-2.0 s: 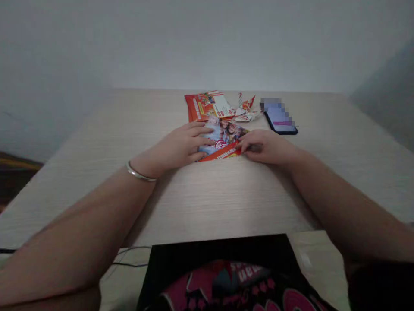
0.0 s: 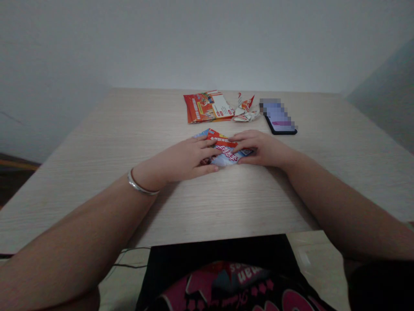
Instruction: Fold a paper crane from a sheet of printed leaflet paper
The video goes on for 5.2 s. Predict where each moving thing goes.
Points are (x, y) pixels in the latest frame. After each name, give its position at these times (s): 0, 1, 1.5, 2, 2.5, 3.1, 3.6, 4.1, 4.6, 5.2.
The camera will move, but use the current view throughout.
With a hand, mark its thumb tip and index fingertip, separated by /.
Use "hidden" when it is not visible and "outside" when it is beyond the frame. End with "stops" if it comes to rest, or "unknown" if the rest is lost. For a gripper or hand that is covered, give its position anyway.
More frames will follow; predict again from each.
square sheet of printed leaflet paper: (223, 149) (219, 156) (218, 156) (217, 155) (216, 156) (215, 154) (218, 151) (216, 149) (216, 148) (213, 147)
left hand: (218, 168)/(222, 156) (208, 158)/(213, 148) (215, 154)/(209, 155) (211, 155)/(205, 162) (208, 154)/(207, 152) (209, 153)/(205, 150) (217, 167)/(224, 155) (219, 180)/(223, 157) (213, 166)/(221, 156) (210, 159)/(208, 158)
right hand: (237, 163)/(228, 156) (238, 162)/(235, 164) (229, 159)/(233, 162) (227, 156)/(234, 162) (227, 164)/(230, 167) (221, 150)/(231, 157) (230, 152)/(237, 155) (229, 149)/(237, 153) (228, 149)/(236, 153) (224, 146)/(230, 151)

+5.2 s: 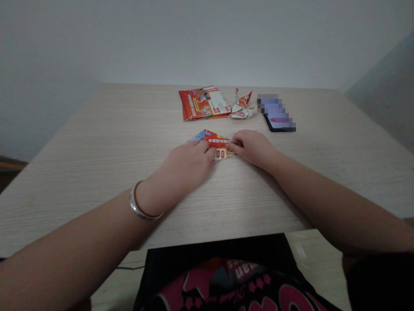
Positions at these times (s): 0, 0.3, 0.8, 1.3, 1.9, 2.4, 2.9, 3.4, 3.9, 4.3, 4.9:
left hand: (213, 159)/(211, 158) (213, 153)/(215, 148) (212, 155)/(217, 148) (219, 160)/(224, 156) stops
right hand: (227, 145)/(233, 150) (221, 150)/(226, 154) (231, 151)/(238, 157) (230, 149)/(237, 153) (232, 148)/(239, 152) (236, 151)/(241, 155) (235, 151)/(241, 153) (236, 151)/(241, 154) (242, 149)/(243, 151) (240, 151)/(242, 154) (249, 149)/(250, 152)

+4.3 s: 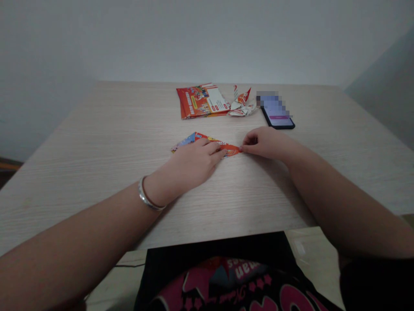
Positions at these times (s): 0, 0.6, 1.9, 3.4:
right hand: (240, 148)/(243, 152) (250, 146)/(251, 149) (248, 149)/(237, 152) (238, 152)/(233, 154)

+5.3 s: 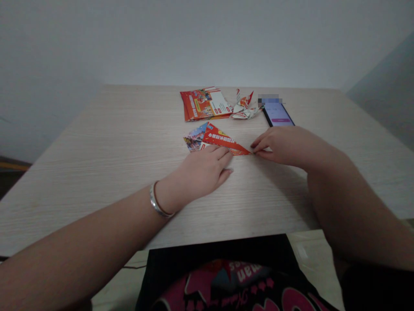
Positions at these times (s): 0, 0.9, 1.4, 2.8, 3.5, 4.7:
square sheet of printed leaflet paper: (215, 143) (216, 144) (216, 144) (220, 151) (217, 145) (222, 144)
left hand: (231, 170)/(230, 157) (211, 163)/(202, 170) (192, 156)/(190, 161) (222, 151)/(216, 153) (207, 140)/(206, 143) (222, 145)/(218, 149)
right hand: (257, 150)/(252, 156) (248, 157)/(241, 164) (248, 157)/(242, 162) (232, 154)/(234, 154) (247, 150)/(245, 150) (230, 148)/(232, 149)

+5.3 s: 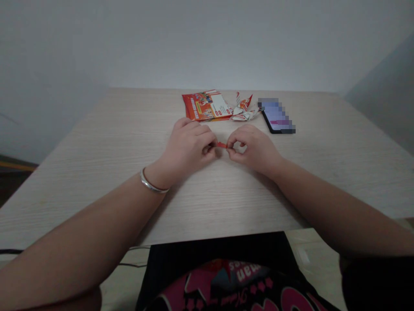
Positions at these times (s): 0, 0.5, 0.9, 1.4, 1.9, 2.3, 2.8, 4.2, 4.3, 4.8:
square sheet of printed leaflet paper: (215, 145) (214, 141) (214, 143) (214, 148) (216, 149) (220, 148) (219, 150) (222, 151) (223, 149) (225, 147)
left hand: (215, 146)/(211, 149) (197, 145)/(196, 146) (191, 148)/(192, 148) (207, 153)/(212, 143) (215, 153)/(210, 140) (210, 153)/(207, 143) (214, 152)/(207, 144) (204, 139)/(205, 135) (202, 139)/(204, 134) (198, 142)/(199, 144)
right hand: (228, 150)/(230, 152) (240, 151)/(240, 152) (245, 154)/(243, 154) (243, 150)/(239, 153) (227, 155)/(224, 151) (220, 165)/(229, 145) (231, 156)/(231, 146) (238, 144)/(235, 133) (239, 144)/(237, 131) (241, 144)/(243, 145)

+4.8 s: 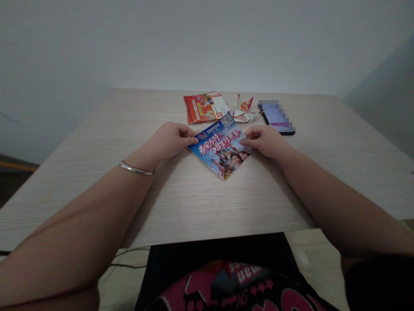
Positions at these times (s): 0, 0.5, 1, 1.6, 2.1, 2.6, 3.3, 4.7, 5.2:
square sheet of printed leaflet paper: (223, 146) (220, 149) (218, 151) (217, 150) (216, 150) (218, 152) (217, 138) (212, 135) (213, 137)
left hand: (196, 140)/(197, 143) (192, 135)/(198, 138) (202, 149)/(206, 145) (211, 160)/(205, 138) (216, 163)/(200, 133) (208, 163)/(207, 129) (217, 166)/(215, 142) (213, 162)/(224, 158) (209, 162)/(210, 159)
right hand: (239, 143)/(241, 144) (245, 139)/(236, 142) (239, 149)/(226, 148) (240, 144)/(238, 149) (239, 143)/(241, 145) (244, 146)/(237, 132) (241, 144)/(239, 140) (229, 156)/(224, 152) (229, 157)/(226, 153)

